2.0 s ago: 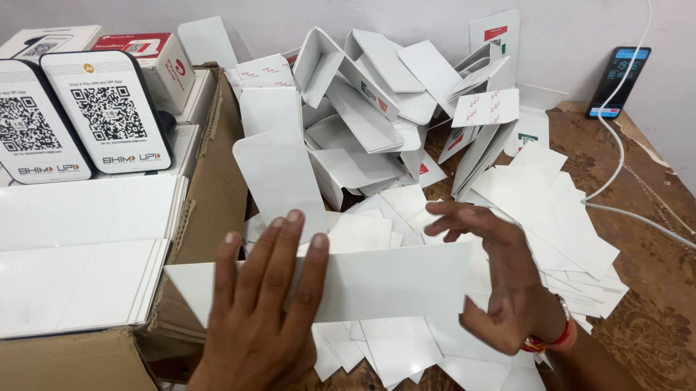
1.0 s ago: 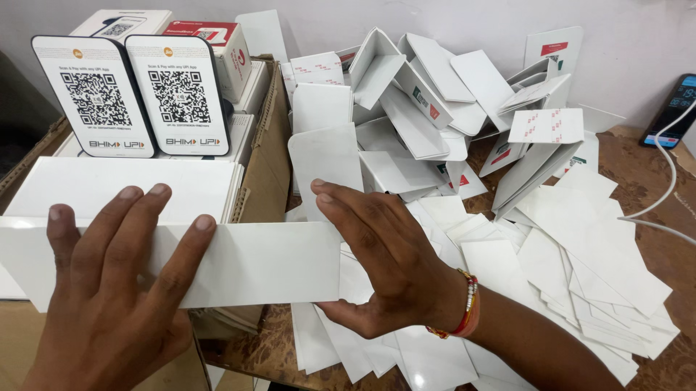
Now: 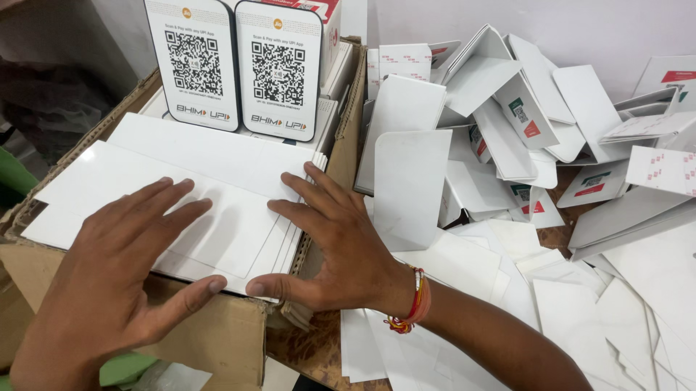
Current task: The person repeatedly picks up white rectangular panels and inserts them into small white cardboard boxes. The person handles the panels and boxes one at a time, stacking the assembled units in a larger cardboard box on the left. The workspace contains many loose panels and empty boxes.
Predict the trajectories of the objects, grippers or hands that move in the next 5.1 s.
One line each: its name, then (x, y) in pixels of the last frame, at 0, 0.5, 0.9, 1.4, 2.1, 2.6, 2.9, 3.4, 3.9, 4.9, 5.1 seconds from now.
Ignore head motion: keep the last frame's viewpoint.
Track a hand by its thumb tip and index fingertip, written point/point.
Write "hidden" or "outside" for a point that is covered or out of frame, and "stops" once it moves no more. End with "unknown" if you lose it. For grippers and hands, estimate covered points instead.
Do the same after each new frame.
white rectangular panel: (150, 217) (161, 232) (163, 236) (162, 235) (160, 230) (166, 225) stops
white rectangular panel: hidden hidden hidden hidden hidden hidden hidden (510, 375) (510, 375) (516, 367) (529, 352)
left hand: (216, 282)/(197, 208) (224, 296)/(193, 220) (226, 276)/(192, 233) (207, 257)/(193, 236) (195, 252)/(190, 238) (208, 273)/(175, 235) (218, 259)/(190, 225) (235, 263)/(201, 217) (473, 357)/(473, 317) outside/(568, 347) (519, 342)/(558, 316)
right hand: (257, 298)/(276, 210) (266, 282)/(289, 221) (272, 292)/(293, 231) (273, 288)/(293, 238) (278, 285)/(291, 234) (342, 309)/(330, 228) (379, 322)/(372, 244) (449, 347)/(443, 268) (525, 348)/(527, 289) (544, 380)/(545, 296) (531, 372)/(538, 296)

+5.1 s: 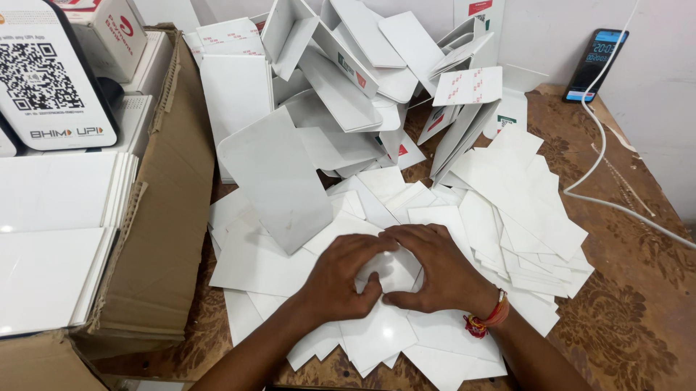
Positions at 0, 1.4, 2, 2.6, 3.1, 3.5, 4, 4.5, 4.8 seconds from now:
white rectangular panel: (375, 285) (347, 198) (298, 193) (93, 136) (10, 198) stops
white rectangular panel: hidden hidden hidden hidden hidden hidden (325, 236) (344, 244) (353, 242)
left hand: (372, 279)/(394, 245) (363, 227)/(320, 190) (292, 218)/(292, 214) (95, 307)/(52, 262) (104, 295)/(77, 289) (107, 291)/(88, 288) (150, 309)/(129, 311) (311, 289)/(302, 274) (314, 287)/(311, 272)
right hand: (390, 301)/(386, 234) (379, 270)/(406, 237) (348, 258)/(355, 209) (149, 229)/(149, 146) (36, 236)/(25, 202) (23, 213)/(11, 167) (272, 211)/(271, 156) (368, 300)/(368, 238) (384, 298)/(376, 257)

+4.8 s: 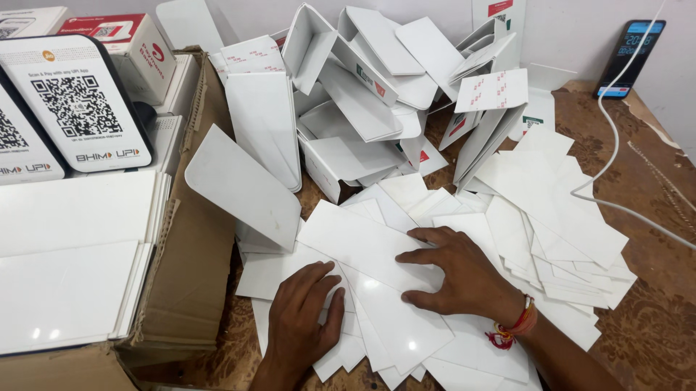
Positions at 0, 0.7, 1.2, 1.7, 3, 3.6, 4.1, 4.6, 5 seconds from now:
white rectangular panel: (375, 248) (366, 247) (334, 231) (141, 219) (39, 296) (43, 309) stops
white rectangular panel: (397, 320) (397, 320) (397, 320) (397, 320) (397, 320) (397, 320) (397, 320) (372, 278) (381, 273)
left hand: (339, 294)/(335, 279) (339, 296)/(339, 270) (306, 301)/(300, 273) (143, 321)/(73, 294) outside outside (285, 336)/(269, 324) (354, 294)/(355, 264) (330, 290)/(367, 257)
right hand: (410, 302)/(399, 261) (411, 298)/(403, 253) (387, 294)/(389, 247) (201, 289)/(177, 232) (29, 353)/(4, 307) (122, 284)/(97, 216) (353, 263)/(380, 233) (394, 343)/(413, 257) (426, 335)/(421, 250)

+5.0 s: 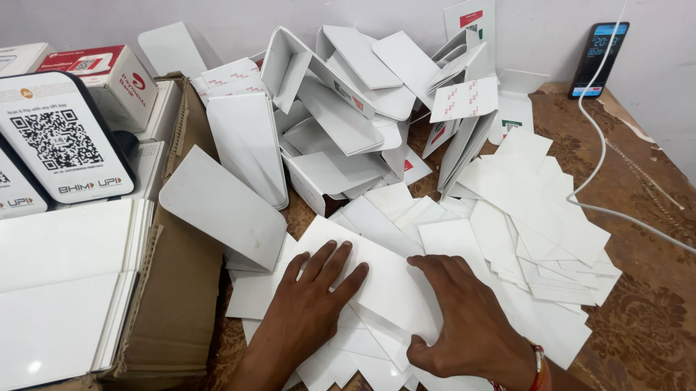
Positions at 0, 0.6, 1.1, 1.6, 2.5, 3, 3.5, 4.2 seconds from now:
white rectangular panel: (375, 280) (335, 315) (174, 324) outside outside (38, 248) stops
white rectangular panel: hidden hidden hidden hidden hidden (370, 291) (370, 291) (381, 265)
left hand: (326, 299)/(361, 265) (283, 373)/(281, 293) outside/(111, 304) outside outside outside (239, 259)/(253, 209) (322, 302)/(374, 255)
right hand: (421, 340)/(413, 256) (441, 356)/(399, 303) (294, 356)/(255, 302) (63, 275)/(42, 227) (61, 267)/(66, 240) (141, 234)/(140, 207) (289, 216)/(297, 197) (383, 346)/(396, 288)

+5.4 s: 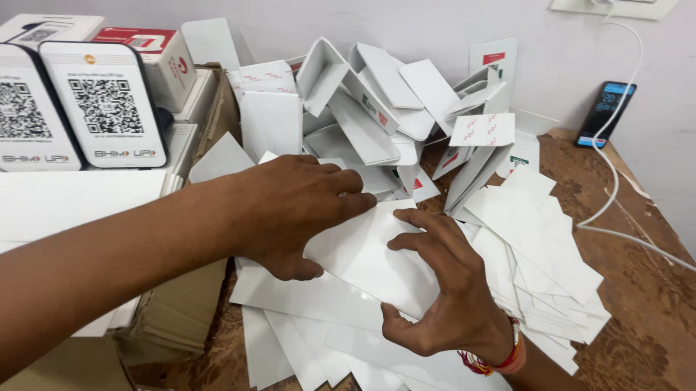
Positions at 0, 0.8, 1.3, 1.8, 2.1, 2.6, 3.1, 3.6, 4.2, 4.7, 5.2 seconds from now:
white rectangular panel: (359, 248) (101, 179) (100, 195) (87, 206) (51, 206) stops
white rectangular panel: hidden hidden hidden hidden hidden hidden (367, 304) (399, 266) (399, 213) (365, 207) (295, 172)
left hand: (303, 270)/(368, 198) (32, 213)/(30, 132) (58, 208)/(55, 168) (84, 192)/(64, 151) (178, 206)/(164, 154) (348, 273)/(357, 217) (337, 333)/(387, 269) (377, 306)/(427, 223) (408, 166)/(329, 142) (332, 150)/(301, 185) (208, 143)/(165, 103)
right hand: (395, 304)/(397, 248) (107, 243)/(94, 181) (106, 229)/(97, 209) (139, 231)/(135, 207) (214, 228)/(214, 203) (365, 247)/(370, 224) (417, 274)/(420, 256) (433, 248)/(434, 224) (478, 244)/(444, 215) (404, 270)/(416, 189) (337, 252)/(350, 149)

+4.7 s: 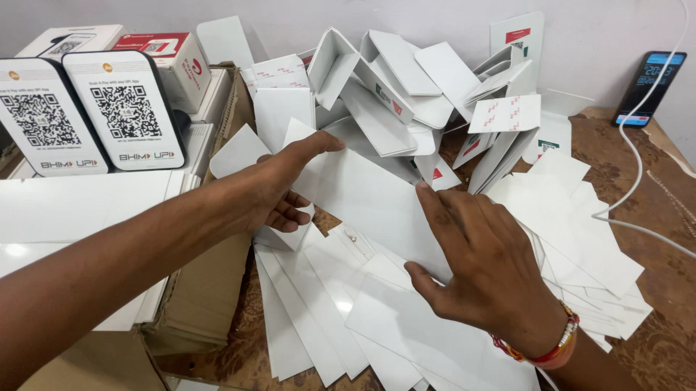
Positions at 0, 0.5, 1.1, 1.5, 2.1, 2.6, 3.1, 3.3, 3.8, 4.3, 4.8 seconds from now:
white rectangular panel: (375, 201) (301, 169) (67, 165) (88, 214) (102, 214) (95, 211) stops
white rectangular panel: hidden hidden hidden hidden hidden hidden (394, 315) (394, 315) (416, 321) (422, 292) (388, 250)
left hand: (334, 145)/(308, 182) (207, 146)/(165, 107) outside (19, 178)/outside (31, 183)/outside (122, 170)/(54, 131) (337, 264)/(341, 203) (358, 319)/(384, 263) (367, 342)/(406, 277) (359, 300)/(408, 244) (312, 269)/(372, 193)
right hand: (414, 266)/(422, 182) (342, 251)/(349, 144) (101, 233)/(84, 150) (98, 246)/(96, 215) (102, 241)/(102, 205) (228, 222)/(226, 181) (406, 314)/(408, 253) (441, 362)/(441, 289) (460, 363)/(448, 300) (447, 344)/(462, 280) (430, 314)/(440, 245)

